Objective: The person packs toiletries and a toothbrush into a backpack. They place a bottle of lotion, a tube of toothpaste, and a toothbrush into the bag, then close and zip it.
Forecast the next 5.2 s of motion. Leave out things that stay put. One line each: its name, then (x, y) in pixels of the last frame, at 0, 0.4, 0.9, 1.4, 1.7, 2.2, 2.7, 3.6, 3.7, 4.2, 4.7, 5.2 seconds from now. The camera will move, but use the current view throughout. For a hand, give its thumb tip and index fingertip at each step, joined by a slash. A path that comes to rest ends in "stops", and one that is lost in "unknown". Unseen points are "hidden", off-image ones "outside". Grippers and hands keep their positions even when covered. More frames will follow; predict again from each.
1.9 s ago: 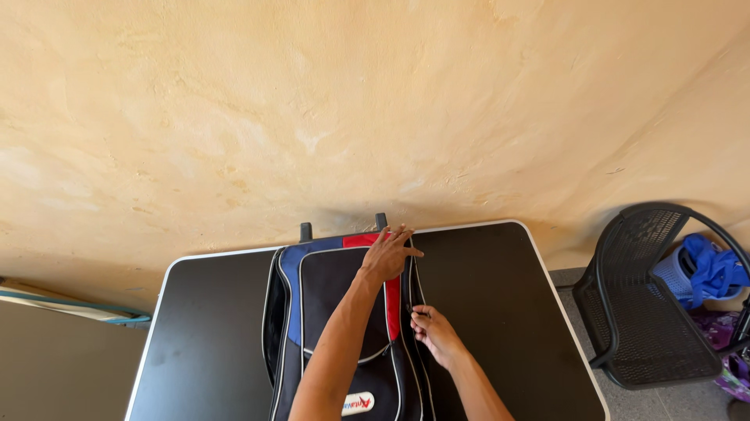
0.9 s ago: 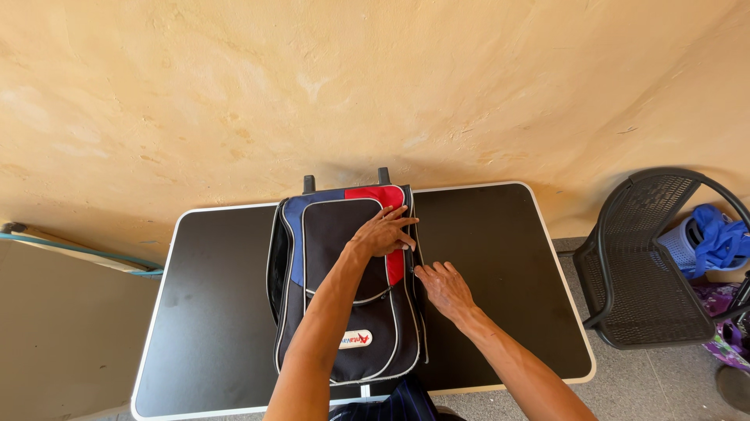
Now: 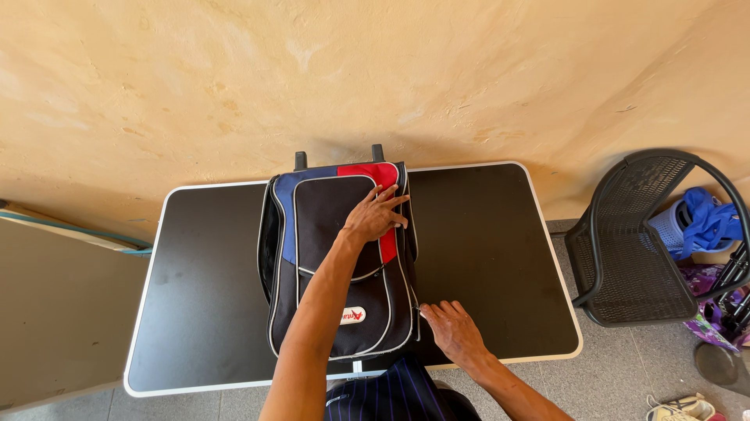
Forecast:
black, blue and red wheeled backpack: (340, 260) (340, 259) (339, 254) (341, 257) (342, 255) (338, 250) (338, 254) (339, 254) (343, 258) (351, 259) stops
left hand: (399, 228)/(404, 229) (411, 292)/(422, 283) (406, 299)/(412, 296) (409, 298)/(411, 290) (410, 295)/(413, 287) (388, 338)/(405, 322) (386, 345)/(407, 327) (361, 353)/(368, 346) (335, 357)/(334, 366) (342, 364)/(330, 360) (329, 358)/(325, 357) (308, 364)/(307, 360)
right hand: (435, 319)/(425, 307) (436, 309)/(425, 301) (435, 311)/(422, 300) (438, 347)/(425, 333) (415, 365)/(413, 353) (410, 362)/(411, 351) (395, 374)/(401, 360) (329, 379)/(335, 369) (334, 389)/(336, 375) (345, 374)/(330, 330) (344, 357)/(325, 326) (351, 358)/(328, 327)

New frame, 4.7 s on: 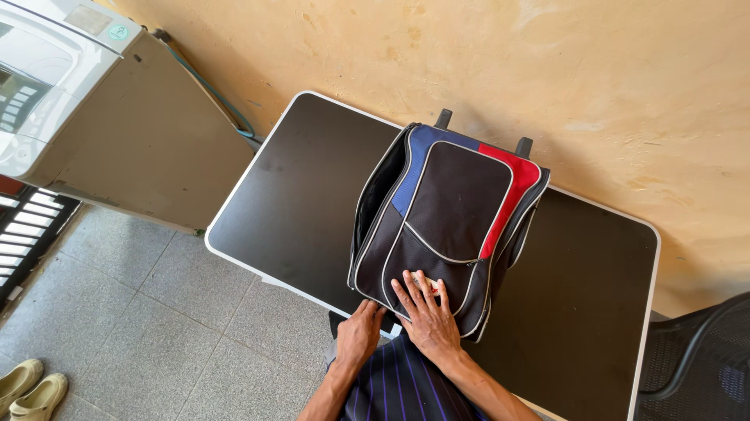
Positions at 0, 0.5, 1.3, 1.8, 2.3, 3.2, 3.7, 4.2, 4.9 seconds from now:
black, blue and red wheeled backpack: (450, 229) (450, 231) (443, 232) (444, 232) (447, 231) (436, 233) (433, 237) (431, 239) (438, 240)
left hand: (382, 309)/(378, 306) (361, 304)/(361, 300) (344, 261)/(343, 260) (342, 266)/(344, 263) (345, 254)/(351, 250) (374, 183)/(372, 183) (392, 129)/(389, 130) (393, 134)/(386, 129) (425, 209)/(410, 177)
right hand: (395, 316)/(395, 280) (400, 320)/(396, 282) (396, 322)/(393, 282) (348, 279)/(369, 272) (366, 274)/(369, 276) (350, 286)/(361, 290) (345, 289)/(357, 292) (342, 292)/(352, 291) (438, 240)/(449, 221)

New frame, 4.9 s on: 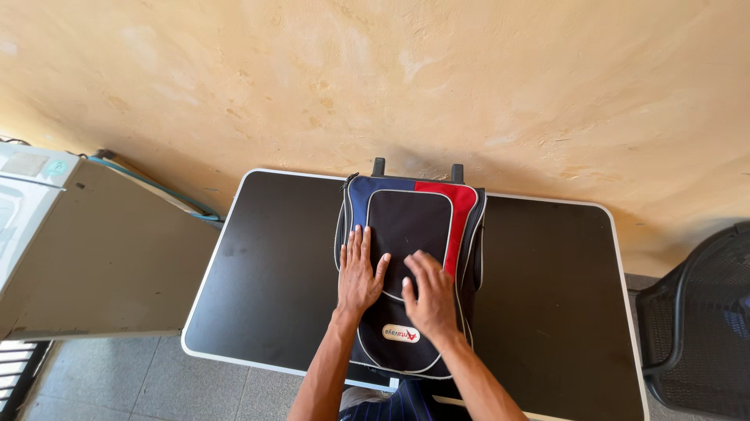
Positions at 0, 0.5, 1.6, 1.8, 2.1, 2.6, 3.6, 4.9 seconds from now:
left hand: (386, 254)/(366, 227) (382, 257)/(361, 232) (380, 259)/(368, 234) (381, 260)/(376, 236) (381, 261)/(375, 236) (382, 263)/(373, 237) (387, 265)/(374, 240) (327, 321)/(270, 228)
right hand: (404, 281)/(410, 260) (419, 266)/(444, 240) (416, 268)/(433, 243) (417, 268)/(434, 244) (417, 269)/(434, 245) (419, 269)/(435, 246) (424, 266)/(438, 244) (645, 284)/outside

